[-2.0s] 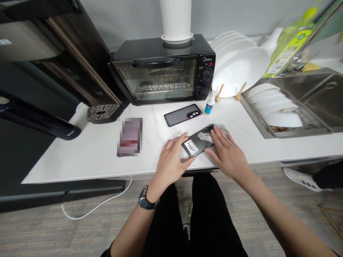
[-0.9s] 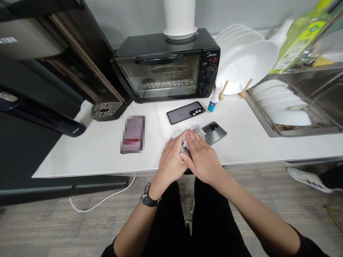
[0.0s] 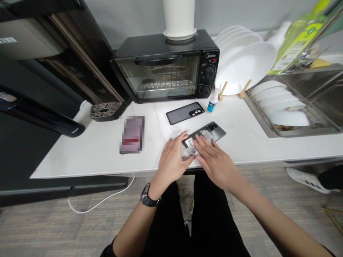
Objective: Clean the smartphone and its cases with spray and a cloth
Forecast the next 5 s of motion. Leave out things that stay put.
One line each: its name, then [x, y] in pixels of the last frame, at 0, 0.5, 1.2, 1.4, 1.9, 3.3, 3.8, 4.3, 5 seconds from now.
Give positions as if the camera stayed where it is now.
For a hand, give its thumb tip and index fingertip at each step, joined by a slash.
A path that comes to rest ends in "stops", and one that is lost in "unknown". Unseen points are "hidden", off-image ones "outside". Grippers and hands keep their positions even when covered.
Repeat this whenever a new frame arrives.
light gray cleaning cloth: [197, 143] [207, 130] [211, 128] [189, 144] [208, 129] [219, 131] [200, 146] [191, 142] [205, 137]
right hand: [198, 157]/[194, 139] [201, 139]/[202, 125] [197, 143]/[206, 125] [184, 161]/[186, 140] [193, 145]/[202, 126] [205, 148]/[215, 126] [199, 164]/[200, 141] [185, 171]/[187, 146] [198, 155]/[200, 135]

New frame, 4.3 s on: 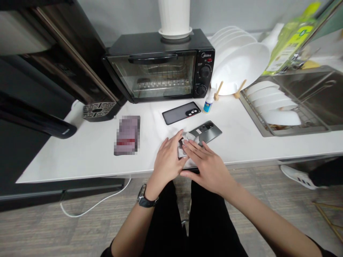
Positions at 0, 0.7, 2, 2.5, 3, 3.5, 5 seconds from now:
light gray cleaning cloth: [187, 143] [201, 137] [189, 144] [208, 130] [202, 133] [205, 134] [188, 142]
left hand: [186, 154]/[184, 131] [189, 153]/[185, 131] [188, 154]/[185, 131] [189, 153]/[185, 131] [189, 153]/[184, 132] [190, 153]/[184, 137] [183, 157]/[183, 152]
right hand: [181, 172]/[183, 146] [194, 155]/[196, 135] [194, 154]/[192, 137] [200, 144]/[201, 130] [201, 140]/[199, 129] [209, 138]/[203, 131] [181, 166]/[184, 137]

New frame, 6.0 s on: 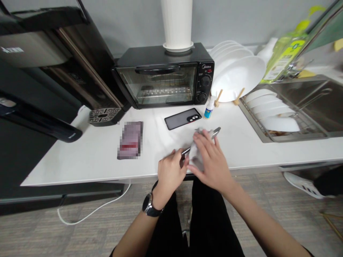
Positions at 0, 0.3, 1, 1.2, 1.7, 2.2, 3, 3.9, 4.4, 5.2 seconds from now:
light gray cleaning cloth: [197, 146] [210, 138] [212, 137] [186, 150] [190, 147] [204, 141] [195, 148] [188, 152] [188, 152] [198, 142]
right hand: [188, 164]/[193, 137] [200, 150]/[204, 130] [198, 150]/[207, 127] [177, 175]/[179, 147] [180, 170]/[187, 141] [189, 156]/[197, 131] [188, 163]/[191, 137] [178, 167]/[185, 143] [179, 167]/[184, 143] [195, 143]/[195, 140]

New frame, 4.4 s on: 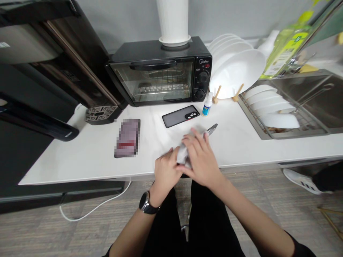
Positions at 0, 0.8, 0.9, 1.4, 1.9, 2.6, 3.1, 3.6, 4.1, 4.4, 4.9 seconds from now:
dark gray smartphone: [201, 137] [196, 141] stops
light gray cleaning cloth: [185, 150] [195, 140] [208, 129] [201, 133] [191, 139] [201, 126] [198, 135] [193, 138] [192, 139] [187, 145] [196, 141]
right hand: [175, 165]/[181, 141] [191, 141]/[192, 138] [205, 128]/[203, 132] [197, 133]/[197, 136] [189, 139]/[189, 139] [198, 126]/[197, 129] [196, 131]/[196, 131] [194, 135]/[191, 132] [193, 141]/[191, 134] [187, 152]/[183, 141] [196, 141]/[191, 140]

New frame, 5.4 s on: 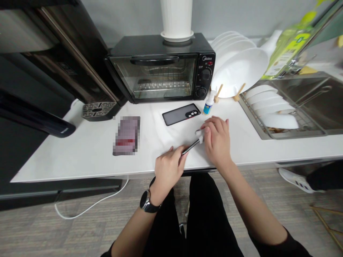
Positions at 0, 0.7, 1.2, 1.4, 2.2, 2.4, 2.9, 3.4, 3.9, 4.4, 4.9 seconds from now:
dark gray smartphone: [197, 141] [200, 134] [200, 134] [197, 136] [195, 138] [199, 133] [199, 134] [199, 133] stops
light gray cleaning cloth: [201, 135] [175, 154] [177, 153] [188, 141] [187, 141] [176, 153] [172, 157] [172, 157] [176, 153] stops
left hand: [185, 153]/[186, 148] [179, 155]/[180, 157] [181, 155]/[180, 156] [183, 152]/[181, 152] [181, 152]/[180, 151] [181, 153]/[179, 155] [180, 153]/[180, 157] [180, 153]/[179, 158] [180, 152]/[180, 155] [180, 152]/[179, 153] [180, 153]/[179, 156]
right hand: [204, 130]/[198, 131] [178, 157]/[172, 147] [182, 150]/[176, 144] [192, 137]/[187, 135] [190, 139]/[185, 138] [181, 149]/[177, 145] [177, 154]/[172, 147] [176, 155]/[171, 148] [181, 150]/[175, 146] stops

